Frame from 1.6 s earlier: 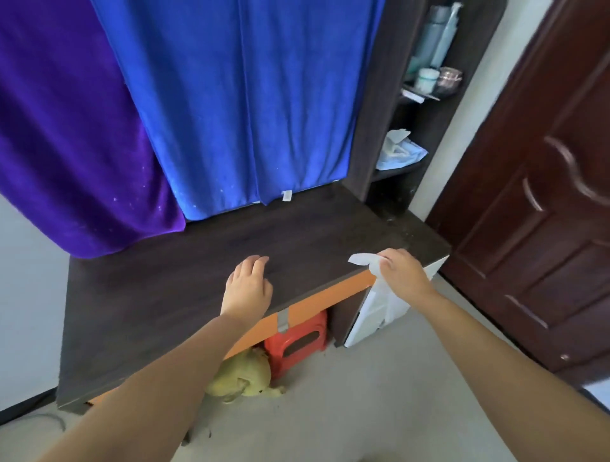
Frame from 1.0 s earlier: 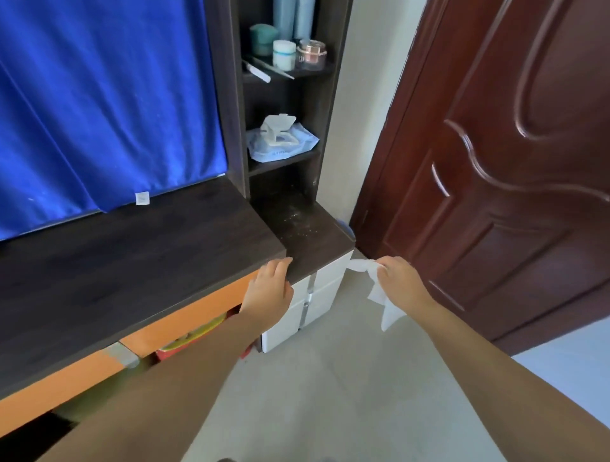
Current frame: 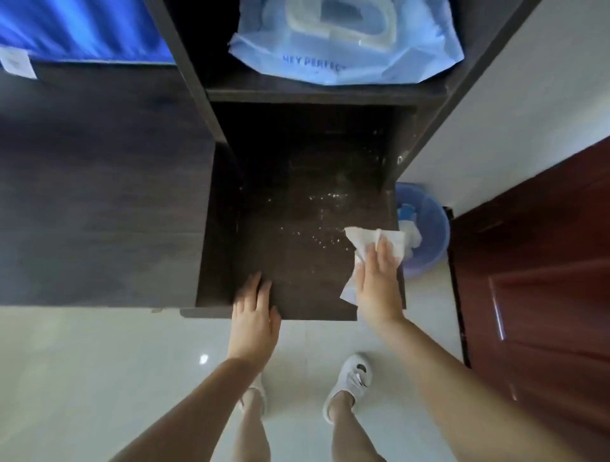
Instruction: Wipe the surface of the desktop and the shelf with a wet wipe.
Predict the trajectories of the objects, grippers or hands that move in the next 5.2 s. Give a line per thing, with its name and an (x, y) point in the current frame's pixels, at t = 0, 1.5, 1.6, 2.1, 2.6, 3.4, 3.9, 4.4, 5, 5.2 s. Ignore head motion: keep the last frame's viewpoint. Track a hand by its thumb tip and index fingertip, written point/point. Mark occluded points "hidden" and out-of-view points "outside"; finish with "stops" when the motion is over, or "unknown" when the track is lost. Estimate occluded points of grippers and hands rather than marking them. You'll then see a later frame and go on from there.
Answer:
white wet wipe: (368, 251) (347, 185) (336, 179) (352, 147) (352, 147) (269, 151) (283, 151) (249, 251) (231, 320) (203, 313)
left hand: (271, 306)/(267, 284) (268, 272)/(260, 255) (268, 272)/(260, 254) (267, 271)/(259, 253) (267, 270)/(259, 251) (268, 271)/(261, 252) (267, 270)/(259, 253) (230, 351)/(233, 328) (184, 335)/(179, 307) (184, 334)/(184, 307)
right hand: (362, 264)/(372, 247) (343, 198)/(356, 176) (318, 193)/(338, 173) (343, 153)/(361, 137) (344, 158)/(359, 139) (265, 160)/(262, 139) (280, 170)/(280, 144) (247, 277)/(245, 255) (255, 328)/(234, 314) (223, 332)/(205, 320)

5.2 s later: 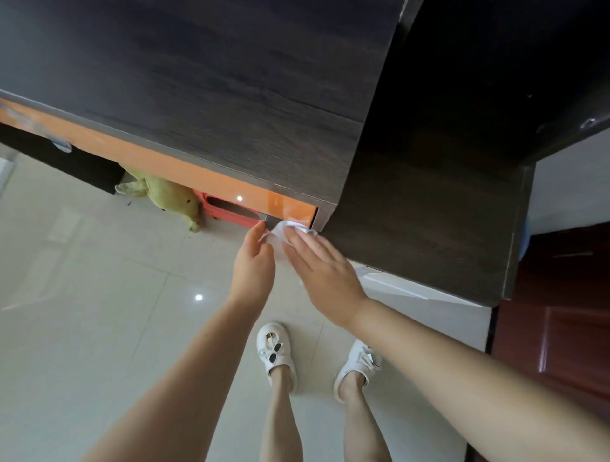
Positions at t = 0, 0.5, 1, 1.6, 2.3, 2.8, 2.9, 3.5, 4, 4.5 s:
white wet wipe: (289, 231) (426, 245) (436, 139) (425, 112) (407, 187) (446, 183) (421, 248) (445, 256) (453, 219) (573, 302)
left hand: (264, 246)/(268, 219) (347, 273)/(355, 260) (372, 207)/(359, 190) (376, 205)/(363, 179) (371, 210)/(365, 194) (371, 212)/(362, 195) (371, 211)/(362, 194) (374, 211)/(363, 194) (369, 216)/(371, 192) (476, 222)/(483, 201)
right hand: (307, 257)/(286, 241) (445, 273)/(435, 236) (438, 162)/(438, 136) (414, 138)/(416, 109) (412, 218)/(400, 186) (445, 213)/(441, 180) (440, 273)/(417, 246) (461, 278)/(449, 247) (446, 250)/(447, 223) outside/(596, 257)

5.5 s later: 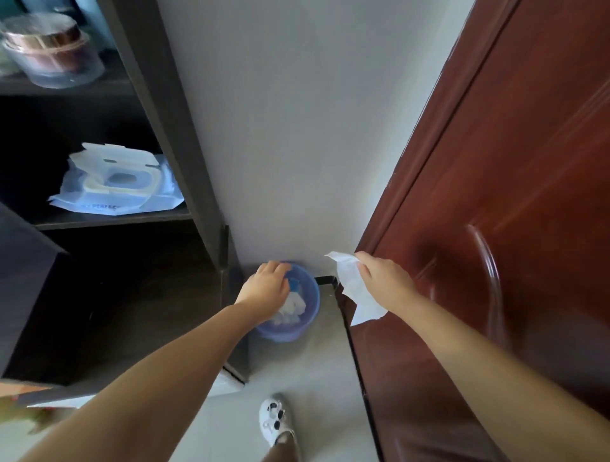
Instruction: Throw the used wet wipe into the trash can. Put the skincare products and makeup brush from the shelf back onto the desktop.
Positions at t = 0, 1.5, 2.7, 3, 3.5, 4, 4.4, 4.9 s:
white wet wipe: (356, 288) (279, 302) (279, 302) (279, 302) hidden hidden hidden hidden
clear jar with rose-gold lid: (52, 50) (52, 50) (52, 50) (52, 50) (49, 43) outside outside (28, 224)
left hand: (285, 276)/(288, 264) (277, 307)/(272, 302) (1, 276)/outside outside outside outside outside outside
right hand: (363, 261)/(360, 261) (299, 283)/(301, 268) (85, 248)/(82, 207) (12, 96)/(4, 42) (10, 62)/(73, 15) outside outside outside/(32, 213)

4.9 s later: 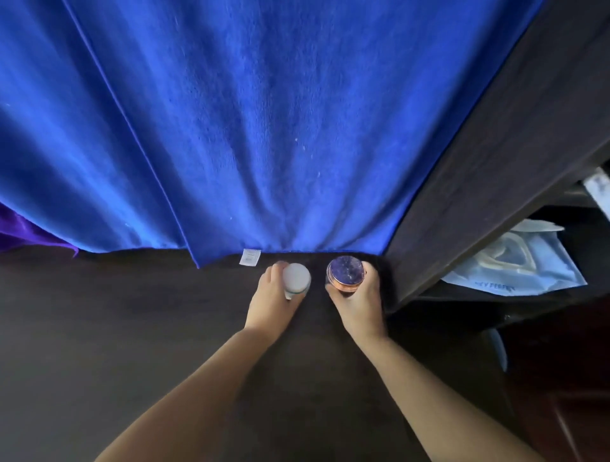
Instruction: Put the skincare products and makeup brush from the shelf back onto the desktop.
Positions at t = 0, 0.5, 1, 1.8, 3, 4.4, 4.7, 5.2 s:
teal jar: outside outside outside outside (275, 314) hidden (268, 321) (268, 321)
small square glass bottle with black cap: outside outside outside outside (326, 322) stops
makeup brush with white handle: outside outside outside outside outside outside outside (179, 303)
makeup brush with green handle: outside outside outside outside hidden outside outside (236, 325)
left hand: (308, 285)/(287, 264) (345, 242)/(330, 203) outside outside (284, 332)/(267, 289) (608, 147)/(591, 124) outside (176, 301)/(178, 311)
right hand: (326, 287)/(355, 265) (361, 279)/(383, 237) outside outside (320, 330)/(331, 320) outside outside (223, 313)/(235, 325)

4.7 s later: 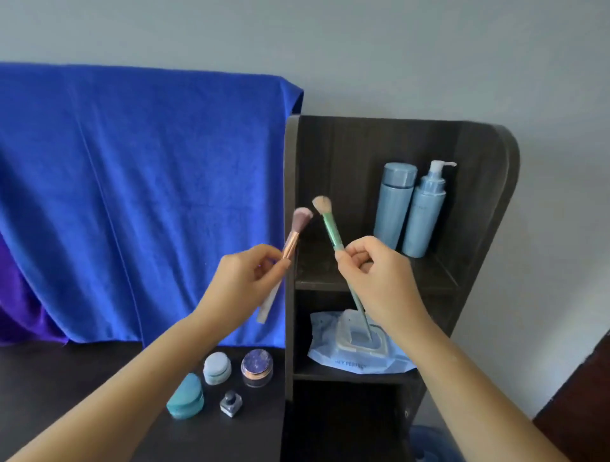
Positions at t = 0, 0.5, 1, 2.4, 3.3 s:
makeup brush with white handle: (285, 259) (123, 367) (136, 399) hidden (4, 358)
makeup brush with green handle: (343, 262) (144, 379) (150, 402) hidden hidden
tall blue capped bottle: (394, 205) hidden hidden (393, 198) (141, 258)
blue pump bottle: (425, 212) hidden hidden (425, 205) (246, 267)
left hand: (287, 260)/(286, 267) (113, 361)/(111, 367) (124, 395)/(115, 397) (403, 219)/(382, 195) (173, 293)/(147, 249)
right hand: (337, 251)/(341, 261) (138, 367)/(141, 374) (144, 386)/(154, 391) (409, 225)/(429, 210) (232, 292)/(259, 264)

